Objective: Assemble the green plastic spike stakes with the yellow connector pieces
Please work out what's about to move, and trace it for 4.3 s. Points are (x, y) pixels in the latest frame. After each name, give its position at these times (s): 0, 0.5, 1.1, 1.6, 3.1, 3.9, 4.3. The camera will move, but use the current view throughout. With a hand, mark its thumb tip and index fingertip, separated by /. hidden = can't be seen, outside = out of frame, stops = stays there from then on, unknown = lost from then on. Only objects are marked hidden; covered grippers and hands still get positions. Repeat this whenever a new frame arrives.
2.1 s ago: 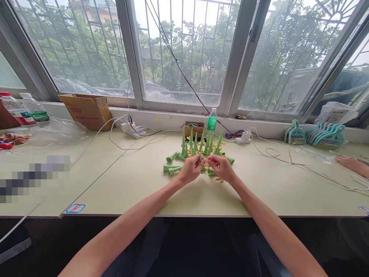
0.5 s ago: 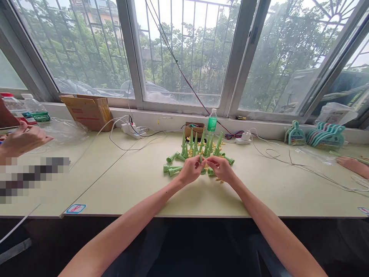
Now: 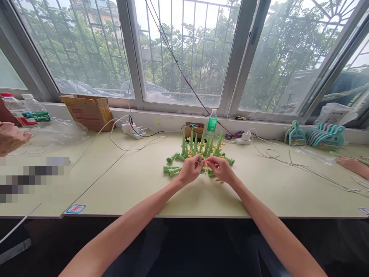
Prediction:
green plastic spike stake: (201, 159) (201, 160) (201, 159) (201, 159) (203, 161) (197, 158) (177, 134)
left hand: (206, 161)/(205, 164) (207, 162)/(206, 164) (206, 161)/(205, 164) (206, 162)/(206, 164) (208, 166)/(207, 165) (201, 161)/(200, 162) (183, 132)/(182, 135)
right hand: (207, 163)/(205, 164) (208, 162)/(205, 164) (207, 163)/(205, 162) (208, 163)/(205, 163) (209, 161)/(207, 163) (210, 159)/(211, 165) (207, 159)/(213, 167)

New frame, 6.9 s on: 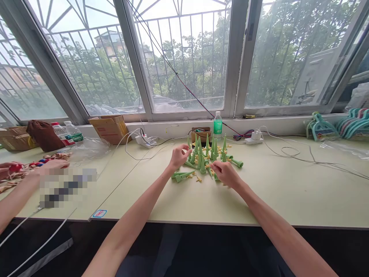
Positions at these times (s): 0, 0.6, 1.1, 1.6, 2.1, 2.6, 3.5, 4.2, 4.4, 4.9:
green plastic spike stake: (190, 164) (190, 164) (190, 164) (187, 166) (185, 159) (198, 165) (201, 170) stops
small yellow connector piece: hidden hidden hidden hidden hidden hidden (222, 172) (216, 168) (213, 164) (207, 164)
left hand: (192, 150)/(190, 149) (187, 158)/(187, 158) (187, 164)/(189, 163) (184, 167)/(189, 165) (187, 159)/(189, 157) (205, 167)/(203, 166) (210, 173)/(200, 175) (207, 166)/(197, 173) (205, 164)/(197, 171) (205, 163)/(198, 168)
right hand: (212, 165)/(219, 173) (212, 165)/(219, 172) (211, 165)/(219, 173) (212, 166)/(218, 174) (211, 157)/(217, 163) (219, 162)/(225, 167) (224, 173)/(224, 173) (218, 169)/(222, 172) (215, 165)/(219, 168) (209, 163)/(210, 165)

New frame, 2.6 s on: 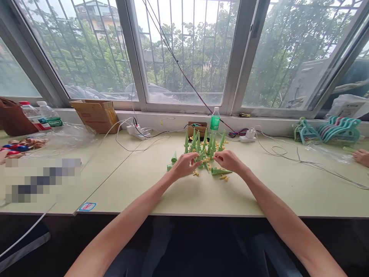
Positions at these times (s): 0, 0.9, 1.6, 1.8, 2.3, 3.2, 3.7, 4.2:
small yellow connector piece: hidden (217, 168) (211, 164) (209, 160) (204, 158) (203, 155) (202, 160) (203, 161)
left hand: (201, 162)/(199, 161) (206, 167)/(196, 169) (204, 161)/(193, 167) (203, 159)/(193, 165) (203, 158)/(195, 163) stops
right hand: (215, 157)/(220, 163) (219, 168)/(219, 169) (214, 165)/(217, 168) (211, 160)/(215, 164) (206, 158)/(207, 160) (206, 159)/(204, 156) (204, 161)/(206, 161) (203, 161)/(207, 161)

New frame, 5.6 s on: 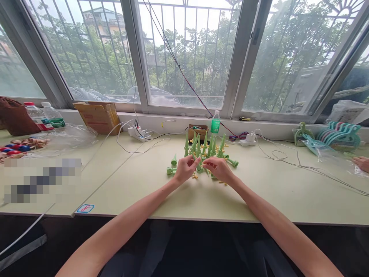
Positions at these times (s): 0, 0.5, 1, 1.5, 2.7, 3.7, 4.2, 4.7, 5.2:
green plastic spike stake: (199, 166) (201, 165) (204, 164) (206, 163) (203, 163) (205, 163) (207, 166) (206, 166) (204, 162)
small yellow connector piece: (202, 163) (203, 163) (207, 160) (209, 157) hidden hidden hidden hidden hidden
left hand: (200, 159)/(197, 165) (202, 163)/(201, 165) (204, 168)/(206, 161) (203, 167)/(206, 160) (200, 158)/(203, 175) (205, 166)/(206, 161) (204, 161)/(201, 170) (205, 166)/(200, 169) (206, 167)/(206, 159)
right hand: (203, 165)/(203, 167) (204, 164)/(206, 168) (208, 160)/(213, 168) (210, 156)/(216, 166) (210, 158)/(210, 162) (210, 157)/(216, 168) (212, 157)/(213, 164) (210, 159)/(215, 168) (210, 158)/(217, 169)

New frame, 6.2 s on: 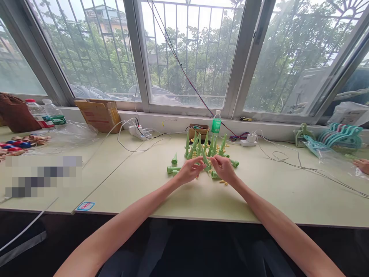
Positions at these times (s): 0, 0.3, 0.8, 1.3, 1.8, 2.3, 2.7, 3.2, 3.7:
left hand: (206, 165)/(207, 162) (206, 166)/(208, 164) (203, 159)/(203, 168) (205, 162)/(203, 172) (207, 166)/(202, 168) (207, 166)/(205, 165) (204, 159)/(205, 167) (204, 157)/(206, 170) (206, 162)/(207, 162)

